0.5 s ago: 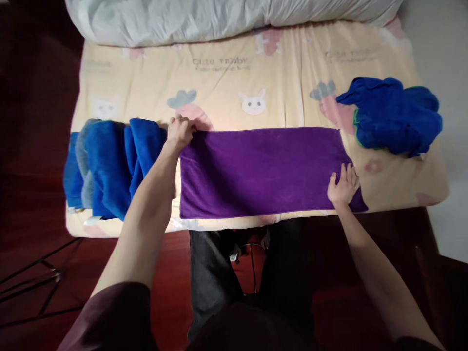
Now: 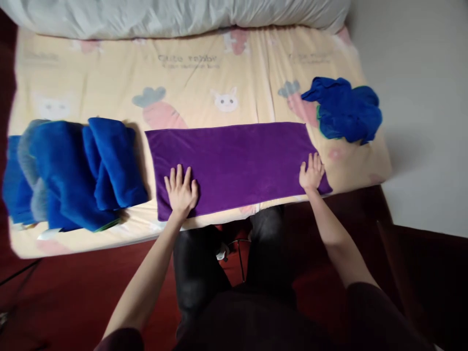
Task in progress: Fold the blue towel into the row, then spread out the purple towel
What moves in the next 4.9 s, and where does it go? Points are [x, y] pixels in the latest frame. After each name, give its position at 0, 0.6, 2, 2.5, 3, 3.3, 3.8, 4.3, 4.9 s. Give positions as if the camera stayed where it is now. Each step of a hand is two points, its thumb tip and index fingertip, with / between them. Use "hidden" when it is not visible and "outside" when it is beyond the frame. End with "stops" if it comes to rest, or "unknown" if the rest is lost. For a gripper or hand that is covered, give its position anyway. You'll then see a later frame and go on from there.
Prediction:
left hand: [197, 179]/[191, 165] [193, 184]/[188, 168] [193, 183]/[187, 169] [174, 198]/[168, 182] [175, 198]/[169, 181] [175, 197]/[169, 181] [202, 264]/[193, 248] [210, 249]/[198, 234] [208, 249]/[197, 234]
right hand: [305, 164]/[309, 154] [308, 126]/[310, 123] [308, 170]/[309, 158] [307, 178]/[310, 166] [308, 180]/[310, 166] [308, 178]/[313, 166] [294, 223]/[300, 208] [249, 246]/[245, 236] [248, 220]/[247, 211]

